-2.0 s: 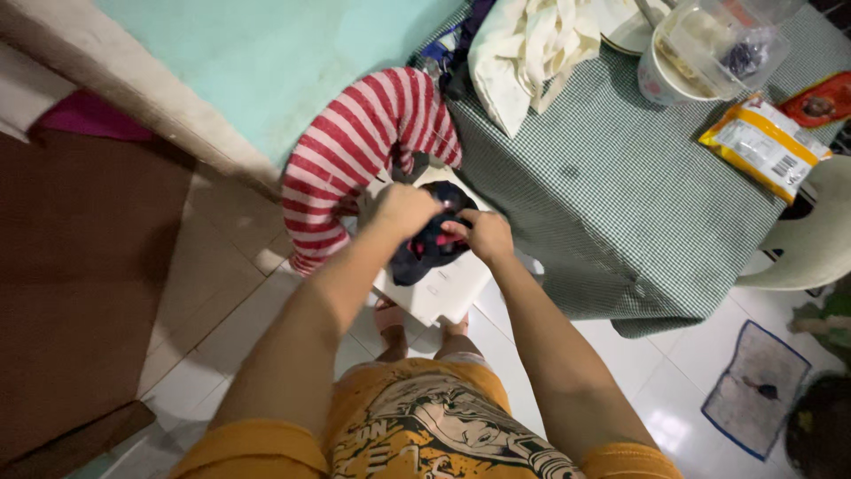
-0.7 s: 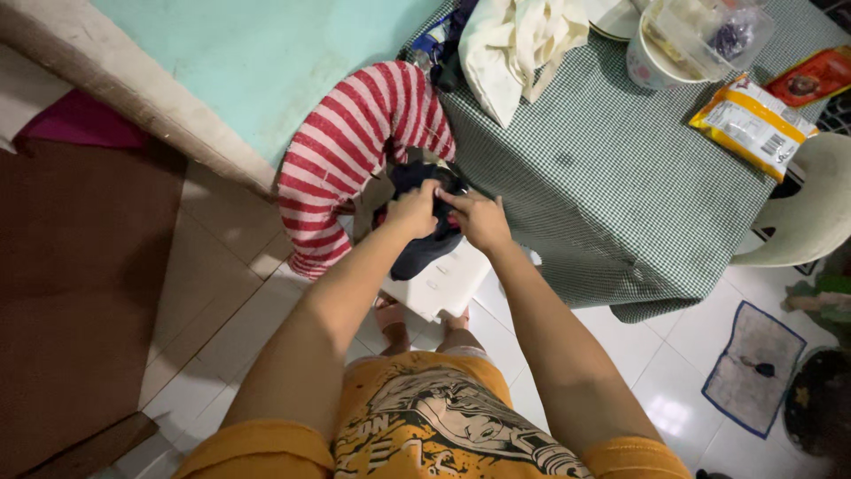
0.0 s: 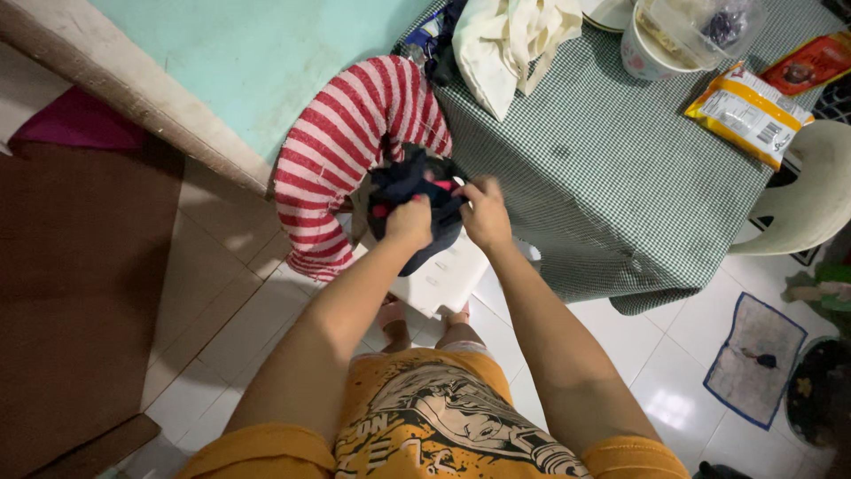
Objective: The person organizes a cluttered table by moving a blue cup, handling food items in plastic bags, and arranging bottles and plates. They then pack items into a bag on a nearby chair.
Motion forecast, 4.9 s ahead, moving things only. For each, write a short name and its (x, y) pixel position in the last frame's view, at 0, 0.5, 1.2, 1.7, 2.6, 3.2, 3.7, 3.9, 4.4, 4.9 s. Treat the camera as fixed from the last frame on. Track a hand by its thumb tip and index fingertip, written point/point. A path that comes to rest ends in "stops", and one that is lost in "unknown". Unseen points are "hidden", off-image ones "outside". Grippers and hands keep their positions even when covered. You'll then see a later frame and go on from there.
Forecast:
navy blue fabric bag: (419, 213) (430, 219) (416, 212) (401, 227) (407, 221) (417, 216) (415, 187) (415, 187) (415, 187) (411, 197)
black bottle with pink panda lid: (436, 178) (436, 178) (436, 178) (403, 181) (394, 141) (439, 125) (596, 91) (626, 97) (606, 100) (594, 107)
left hand: (426, 225)/(423, 203) (419, 253)/(419, 239) (446, 208)/(431, 198) (430, 229)/(428, 215) (386, 197)/(390, 183) (423, 166)/(406, 125) (567, 142)/(542, 87) (592, 137)/(575, 85) (579, 134)/(562, 87) (454, 161)/(458, 148)
right hand: (467, 206)/(461, 192) (474, 195)/(474, 184) (446, 219)/(462, 179) (489, 233)/(481, 222) (421, 201)/(410, 155) (454, 139)/(465, 125) (595, 89)/(610, 72) (633, 88)/(662, 66) (621, 118)/(652, 109) (502, 136)/(502, 106)

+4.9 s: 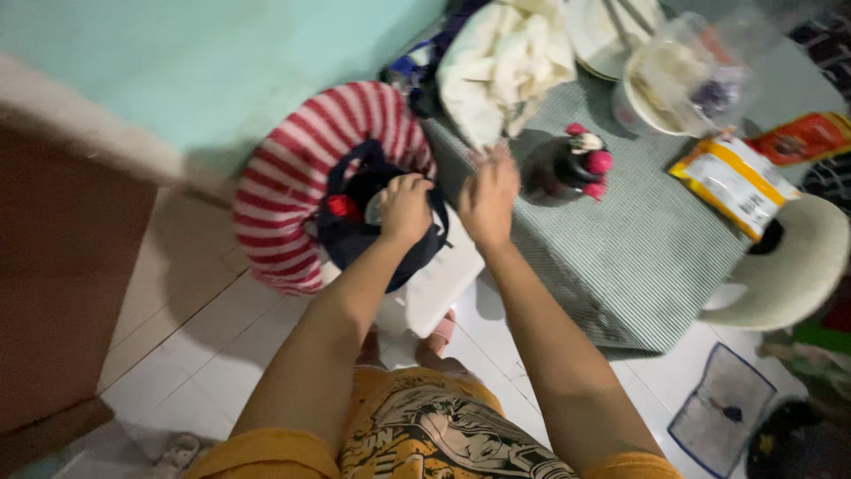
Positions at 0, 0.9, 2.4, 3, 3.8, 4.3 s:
navy blue fabric bag: (375, 233) (381, 227) (368, 229) (393, 230) (418, 267) (450, 255)
tall red water bottle: (342, 206) hidden hidden (368, 231) (449, 228) (598, 244)
left hand: (424, 199)/(430, 186) (350, 202)/(361, 179) (343, 206)/(356, 181) (349, 202)/(361, 178) (388, 226)/(394, 221) (447, 225)/(450, 215)
right hand: (469, 183)/(470, 153) (359, 236)/(356, 205) (349, 258)/(355, 199) (363, 256)/(369, 194) (455, 230)/(491, 193) (603, 224)/(650, 210)

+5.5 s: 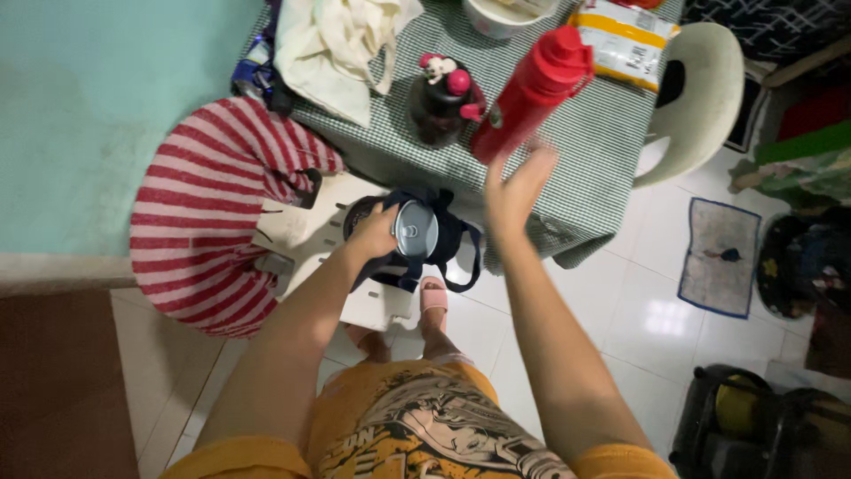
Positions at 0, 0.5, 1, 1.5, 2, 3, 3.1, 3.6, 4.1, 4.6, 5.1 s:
navy blue fabric bag: (410, 242) (399, 243) (393, 244) (393, 238) (385, 239) (378, 242) (378, 246) (381, 265) (403, 243) (488, 243) (512, 213)
light blue stacked lunch container: (415, 230) (418, 223) (411, 233) (408, 238) (399, 242) (391, 237) (395, 234) (408, 206) (477, 207) (592, 150) (585, 99)
left hand: (397, 237)/(399, 203) (373, 255)/(371, 211) (366, 257)/(361, 214) (368, 261)/(365, 215) (357, 260)/(354, 217) (345, 263)/(341, 220) (345, 269)/(340, 219) (357, 281)/(351, 235) (402, 279)/(399, 236) (465, 246)/(469, 211) (482, 231)/(490, 184)
right hand: (499, 153)/(528, 137) (376, 235)/(404, 213) (399, 234)/(413, 224) (400, 236)/(438, 220) (389, 241)/(422, 223) (368, 228)/(376, 229) (371, 221)/(378, 219) (394, 186)/(400, 162) (486, 176)/(490, 154) (631, 97)/(642, 79) (629, 45)/(645, 27)

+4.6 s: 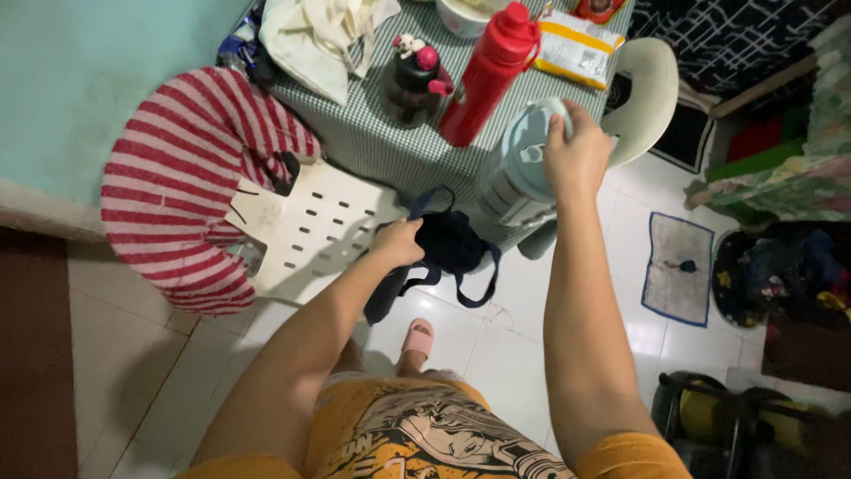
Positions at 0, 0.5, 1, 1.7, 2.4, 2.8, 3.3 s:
navy blue fabric bag: (436, 249) (460, 221) (453, 242) (443, 258) (462, 248) (432, 260) (449, 251)
light blue stacked lunch container: (529, 164) (527, 117) (525, 98) stops
left hand: (413, 251)/(419, 218) (430, 237)/(439, 192) (426, 247)/(443, 202) (421, 221)/(431, 208) (459, 294)/(426, 229) (467, 290)/(446, 241) (475, 241)/(463, 203)
right hand: (557, 116)/(567, 101) (561, 71)/(575, 56) (494, 166)/(493, 163) (461, 217)/(448, 239) (514, 202)/(514, 204) (469, 220)/(458, 236) (491, 210)/(466, 224)

